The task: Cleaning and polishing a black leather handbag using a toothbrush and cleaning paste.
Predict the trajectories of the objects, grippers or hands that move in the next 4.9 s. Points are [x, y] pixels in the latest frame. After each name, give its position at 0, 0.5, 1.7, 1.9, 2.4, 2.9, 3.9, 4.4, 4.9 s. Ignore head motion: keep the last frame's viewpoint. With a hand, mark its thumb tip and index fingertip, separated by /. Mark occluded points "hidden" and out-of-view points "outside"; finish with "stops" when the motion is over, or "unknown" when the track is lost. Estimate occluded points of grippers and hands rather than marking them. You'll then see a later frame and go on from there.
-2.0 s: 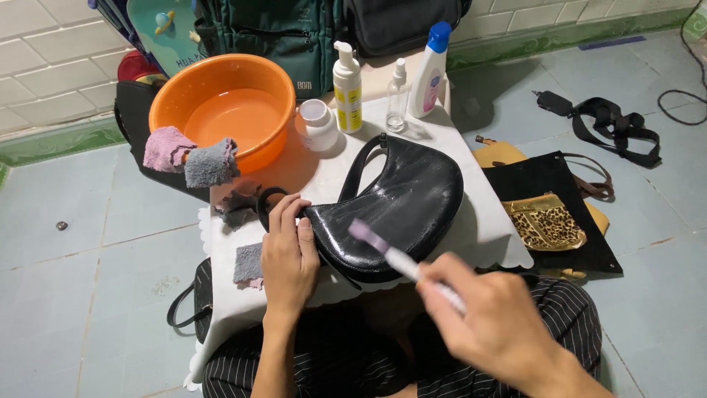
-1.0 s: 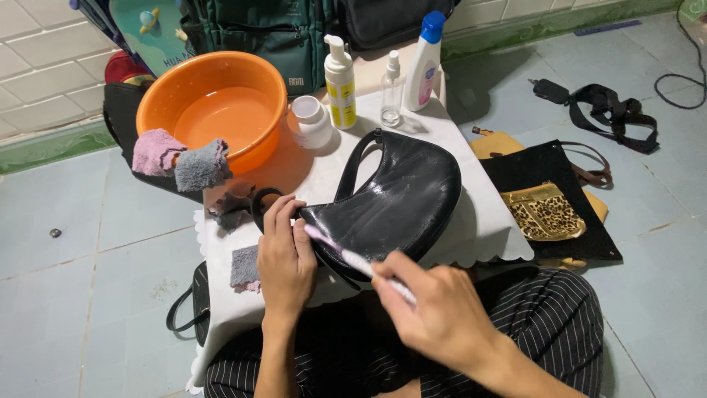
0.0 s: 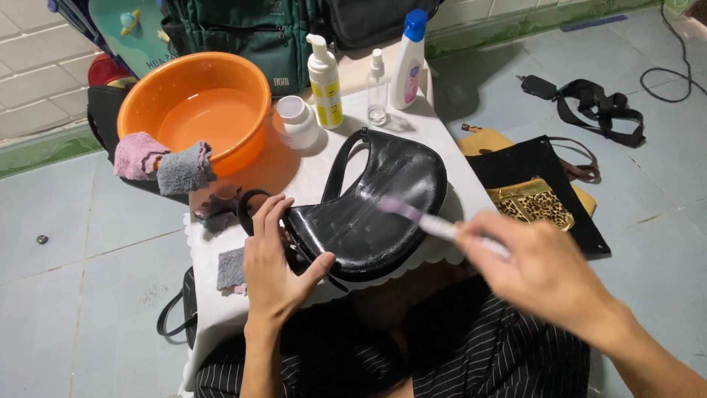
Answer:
white and purple toothbrush: [442, 229] [454, 236] [396, 302] [394, 277] [367, 270] [343, 263] [392, 243] [411, 232] [446, 201]
left hand: [338, 253]/[289, 200] [351, 273]/[289, 197] [352, 276]/[291, 204] [354, 276]/[292, 204] [346, 266]/[293, 205] [339, 262]/[292, 205] [346, 265]/[293, 205] [339, 259]/[293, 205] [337, 257]/[290, 204]
right hand: [475, 240]/[470, 235] [487, 263]/[481, 250] [429, 306]/[426, 301] [415, 300]/[414, 296] [386, 291]/[387, 286] [365, 284]/[363, 275] [403, 276]/[404, 277] [420, 266]/[421, 263] [457, 234]/[457, 230]

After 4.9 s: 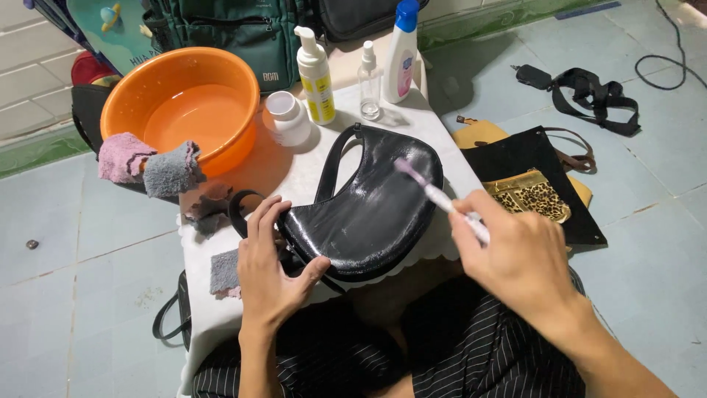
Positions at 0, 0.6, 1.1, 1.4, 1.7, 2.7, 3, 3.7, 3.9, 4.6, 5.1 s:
white and purple toothbrush: [443, 200] [425, 180] [445, 198] [462, 192] [444, 175] [417, 227] [411, 213] [392, 285] [417, 288] [452, 206] [451, 176]
right hand: [454, 234]/[454, 229] [436, 208]/[434, 204] [469, 219]/[467, 213] [484, 214]/[482, 209] [459, 204]/[456, 197] [444, 241]/[438, 235] [424, 249]/[417, 243] [425, 299]/[414, 287] [452, 295]/[437, 281] [469, 240]/[463, 238] [460, 209]/[457, 209]

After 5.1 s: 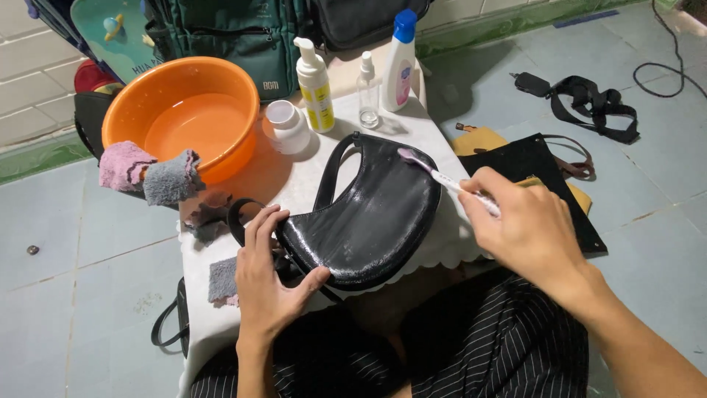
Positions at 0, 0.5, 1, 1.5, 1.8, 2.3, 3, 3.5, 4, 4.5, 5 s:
white and purple toothbrush: [450, 184] [430, 180] [410, 162] [398, 162] [390, 158] [431, 239] [425, 271] [487, 239] [460, 281] [456, 275] [462, 238]
right hand: [458, 217]/[455, 216] [442, 210]/[441, 209] [426, 181]/[427, 175] [416, 179]/[421, 172] [410, 177]/[415, 171] [462, 252]/[453, 246] [457, 293]/[446, 285] [505, 280]/[494, 267] [487, 308]/[481, 293] [476, 309]/[473, 294] [480, 272]/[475, 261]

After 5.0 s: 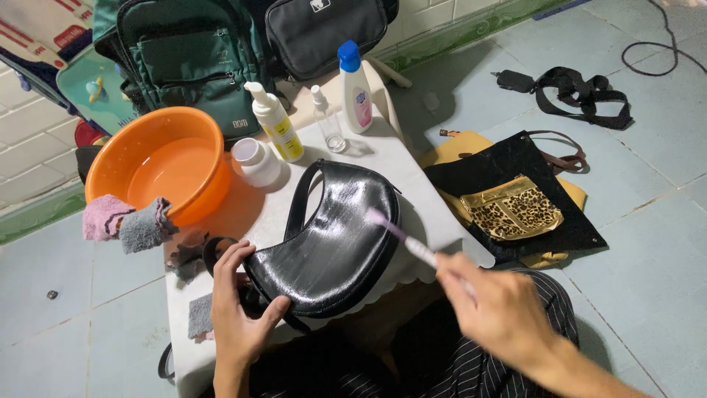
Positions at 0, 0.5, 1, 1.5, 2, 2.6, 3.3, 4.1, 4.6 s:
black leather handbag: [336, 239] [335, 238] [333, 239] [332, 238] [330, 236] [334, 233] [333, 236] [339, 237] [350, 247]
white and purple toothbrush: [423, 254] [401, 261] [375, 259] [349, 251] [361, 249] [348, 305] [370, 250] [376, 278] [463, 281]
left hand: [292, 295]/[253, 249] [292, 296]/[252, 250] [291, 295]/[250, 249] [293, 295]/[250, 250] [294, 293]/[250, 248] [303, 310]/[252, 246] [304, 310]/[253, 247] [310, 316]/[255, 246] [350, 327]/[294, 296]
right hand: [443, 287]/[437, 276] [429, 286]/[424, 273] [402, 268]/[399, 266] [374, 247]/[371, 246] [380, 280]/[378, 278] [378, 306]/[370, 301] [389, 283]/[384, 279] [399, 315]/[389, 311] [485, 309]/[481, 293]

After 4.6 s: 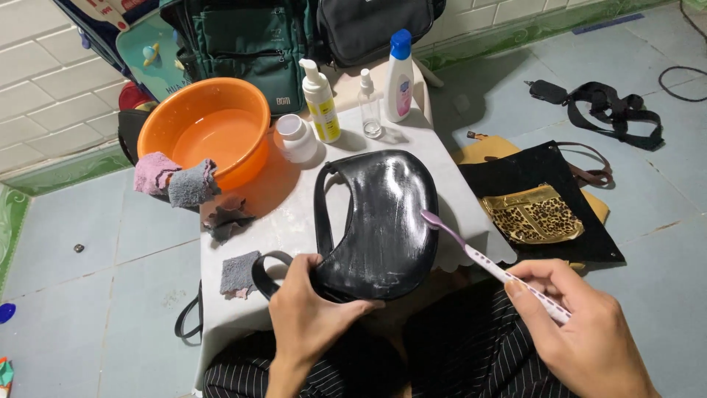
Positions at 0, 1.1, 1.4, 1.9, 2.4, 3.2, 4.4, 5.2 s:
black leather handbag: [381, 224] [384, 211] stops
white and purple toothbrush: [492, 268] [435, 295] [431, 309] [456, 281] [442, 252] [423, 238] [427, 183] [414, 235]
left hand: [374, 300]/[323, 264] [392, 283]/[356, 268] [386, 281]/[358, 267] [358, 283]/[353, 252] [366, 286]/[360, 258] [369, 287]/[364, 267] [369, 284]/[364, 270] [369, 285]/[365, 273]
right hand: [512, 295]/[509, 281] [449, 331]/[446, 303] [456, 330]/[454, 301] [454, 327]/[451, 298] [445, 298]/[441, 273] [438, 275]/[432, 255] [432, 220]/[425, 204] [441, 255]/[430, 242]

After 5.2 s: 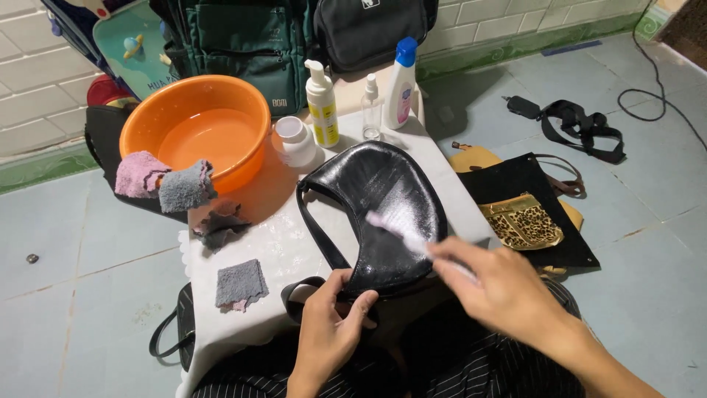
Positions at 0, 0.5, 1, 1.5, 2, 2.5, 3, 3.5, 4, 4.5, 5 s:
black leather handbag: [391, 217] [390, 216] [388, 215] [387, 217] [393, 219] [392, 215] [390, 215] [401, 234] [381, 226] [377, 230] [372, 249]
white and purple toothbrush: [421, 244] [474, 260] [493, 285] [416, 303] [422, 280] [416, 313] [418, 329] [531, 256] [503, 264] [469, 286] [446, 222]
left hand: [376, 296]/[371, 283] [378, 295]/[371, 284] [376, 295]/[371, 284] [372, 297]/[366, 266] [378, 299]/[367, 264] [377, 300]/[367, 266] [376, 296]/[370, 267] [330, 277]/[340, 266] [357, 329]/[333, 314] [370, 280]/[381, 276] [340, 293]/[347, 292]
right hand: [449, 264]/[437, 251] [500, 295]/[483, 275] [506, 331]/[499, 308] [445, 327]/[436, 301] [445, 295]/[428, 276] [447, 331]/[427, 307] [445, 356]/[431, 331] [554, 308]/[540, 285] [525, 308]/[515, 289] [491, 315]/[483, 293] [458, 250]/[458, 246]

